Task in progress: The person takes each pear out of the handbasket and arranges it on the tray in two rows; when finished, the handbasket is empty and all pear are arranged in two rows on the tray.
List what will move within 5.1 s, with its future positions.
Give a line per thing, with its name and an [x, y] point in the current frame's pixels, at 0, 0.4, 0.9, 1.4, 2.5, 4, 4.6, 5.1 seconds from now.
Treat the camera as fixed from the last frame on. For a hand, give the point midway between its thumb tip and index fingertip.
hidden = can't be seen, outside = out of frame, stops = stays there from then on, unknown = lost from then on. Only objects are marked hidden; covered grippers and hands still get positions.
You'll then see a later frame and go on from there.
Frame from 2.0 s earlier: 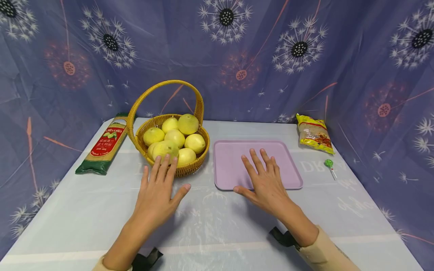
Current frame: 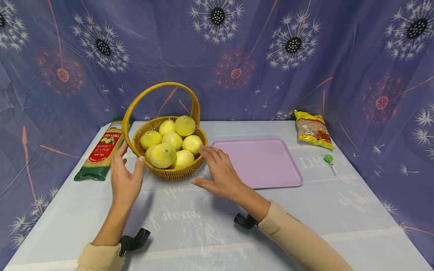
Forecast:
left hand: [132, 151] [129, 148] [127, 142] [129, 142] [138, 163] [139, 153] stops
right hand: [194, 166] [185, 163] [178, 160] [171, 157] unknown

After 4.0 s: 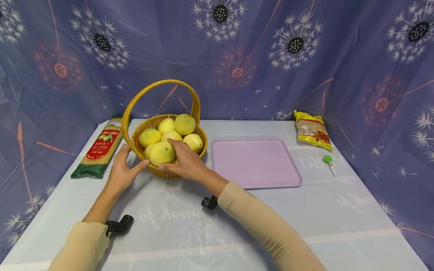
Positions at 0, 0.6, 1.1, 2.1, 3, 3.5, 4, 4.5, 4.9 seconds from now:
yellow-green pear: [162, 154] [162, 154] [161, 154] [163, 153] [177, 142] [194, 136] [211, 131] [221, 134] [222, 137]
right hand: [162, 153] [162, 152] [162, 153] [164, 153] [179, 141] [196, 134] [214, 130] [223, 132] [224, 134]

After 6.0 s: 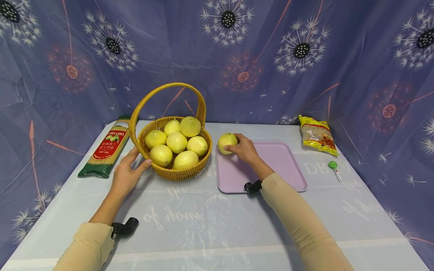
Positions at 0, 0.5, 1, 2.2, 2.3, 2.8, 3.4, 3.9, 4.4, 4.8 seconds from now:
right hand: [230, 140] [230, 141] [230, 141] [222, 131] [220, 131] [205, 128] [193, 125] [189, 122] stops

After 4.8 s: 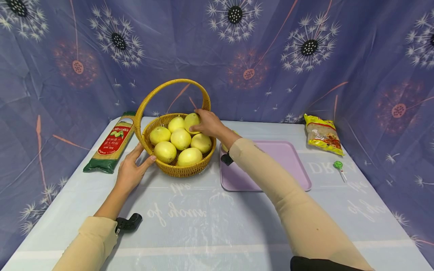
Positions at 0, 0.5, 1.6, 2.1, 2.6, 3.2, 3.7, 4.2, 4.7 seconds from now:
yellow-green pear: [194, 123] [194, 124] [193, 125] [193, 125] [193, 123] [201, 117] [215, 117] [233, 119] [248, 125]
right hand: [191, 118] [189, 120] [189, 122] [189, 122] [189, 119] [198, 112] [215, 112] [234, 114] [249, 121]

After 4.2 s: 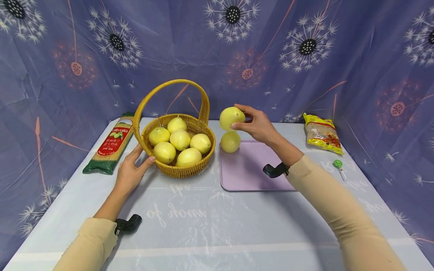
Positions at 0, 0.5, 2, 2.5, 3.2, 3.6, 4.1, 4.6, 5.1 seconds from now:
yellow-green pear: [232, 119] [246, 125] [252, 141] stops
right hand: [233, 114] [248, 120] [253, 135] [252, 136] [255, 133] [254, 125] [236, 123] [216, 126] [201, 131]

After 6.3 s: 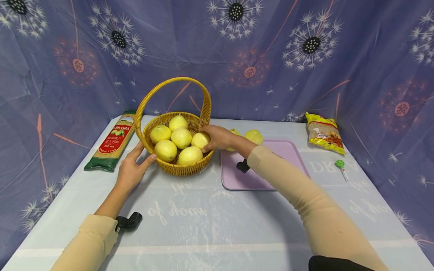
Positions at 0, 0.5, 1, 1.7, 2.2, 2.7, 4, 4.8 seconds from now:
pale yellow pear: [201, 142] [200, 142] [200, 141] [201, 142] [201, 140] [204, 136] [239, 126] [267, 129]
right hand: [199, 140] [199, 141] [198, 141] [198, 140] [199, 139] [202, 131] [239, 119] [269, 123]

